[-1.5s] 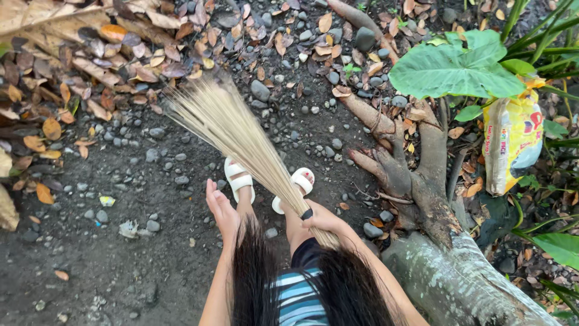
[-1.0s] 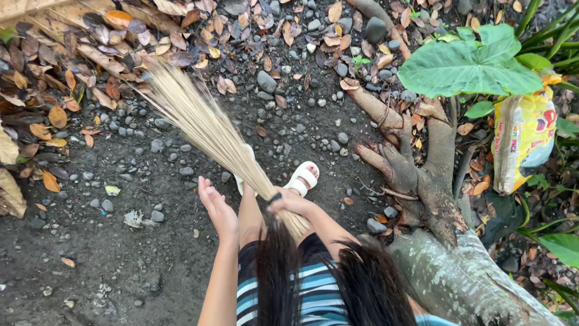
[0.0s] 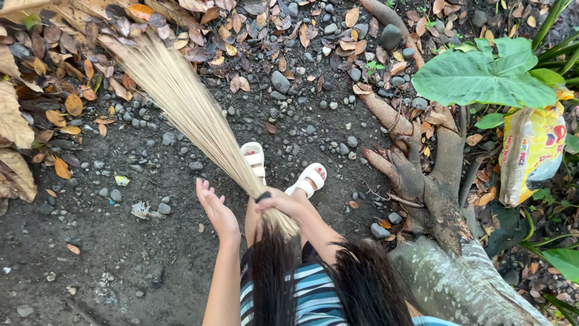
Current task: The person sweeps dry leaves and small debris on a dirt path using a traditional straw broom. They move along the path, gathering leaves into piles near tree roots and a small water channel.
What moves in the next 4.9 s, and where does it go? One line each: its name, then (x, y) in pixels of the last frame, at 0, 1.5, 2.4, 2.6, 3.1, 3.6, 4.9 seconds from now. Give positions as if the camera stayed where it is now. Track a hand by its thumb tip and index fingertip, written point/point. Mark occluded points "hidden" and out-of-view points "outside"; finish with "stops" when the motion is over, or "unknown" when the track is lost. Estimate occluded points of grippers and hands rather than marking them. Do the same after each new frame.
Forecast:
straw stick broom: (208, 131) (376, 119) (358, 93) (441, 105) (367, 76) (346, 68) (272, 45)
left hand: (205, 193)/(200, 179) (203, 137)/(200, 129) (344, 100)/(332, 93) (350, 92)/(337, 84) (346, 87)/(332, 80) (316, 103)/(304, 97) (242, 89)/(237, 86)
right hand: (259, 203)/(254, 196) (339, 128)/(343, 123) (415, 156)/(398, 132) (432, 148)/(438, 137) (420, 130)/(403, 115) (387, 109)/(375, 106) (334, 88)/(321, 76)

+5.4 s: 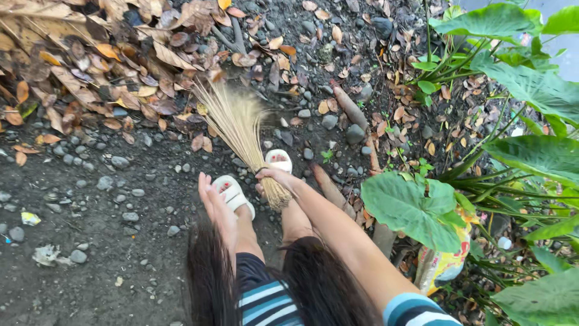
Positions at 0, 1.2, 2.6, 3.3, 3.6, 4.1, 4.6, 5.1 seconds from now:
straw stick broom: (246, 140) (315, 134) (229, 81) (192, 128) (266, 129) (242, 151) (259, 155) (291, 141)
left hand: (213, 190)/(208, 175) (224, 178)/(220, 166) (208, 182)/(206, 172) (194, 207)/(193, 193) (177, 212)/(178, 197) (158, 212)/(161, 195) (186, 208)/(187, 194) (227, 212)/(223, 198)
right hand: (261, 177)/(262, 183) (306, 157)/(305, 159) (267, 129)/(261, 112) (232, 179)/(228, 170) (267, 179)/(269, 174) (279, 218)/(275, 207) (297, 214)/(291, 190) (312, 183)/(312, 156)

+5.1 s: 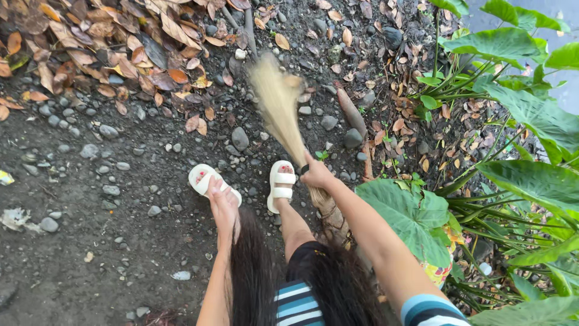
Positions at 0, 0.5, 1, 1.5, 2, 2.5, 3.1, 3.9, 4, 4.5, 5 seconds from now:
straw stick broom: (289, 131) (310, 146) (302, 104) (286, 103) (118, 96) (129, 138) (119, 158) (41, 116) (50, 117) (28, 114) (53, 128)
left hand: (213, 191)/(212, 177) (222, 189)/(218, 174) (192, 198)/(190, 182) (162, 197)/(167, 180) (127, 201)/(136, 185) (95, 207)/(106, 190) (72, 214)/(82, 198) (62, 230)/(69, 214) (52, 232)/(61, 216) (28, 250)/(45, 229) (30, 314)/(46, 287)
right hand: (305, 177)/(308, 150) (305, 178)/(312, 151) (282, 135)/(289, 124) (294, 162)/(302, 134) (188, 181)/(187, 140) (141, 173)/(149, 165) (113, 184)/(119, 184) (83, 173)/(88, 169) (101, 186)/(102, 173) (77, 149)/(89, 150) (74, 144)/(87, 152)

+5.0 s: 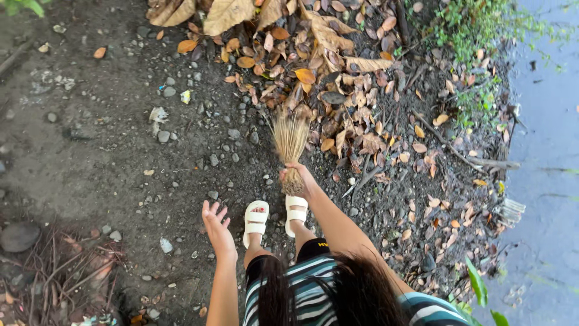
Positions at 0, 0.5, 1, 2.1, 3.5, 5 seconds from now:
straw stick broom: (290, 152) (308, 151) (246, 173) outside outside outside
left hand: (207, 216)/(208, 204) (217, 199)/(207, 183) (177, 248)/(127, 220) outside outside outside
right hand: (287, 164)/(287, 173) (300, 159)/(293, 164) (228, 183)/(216, 189) outside outside outside

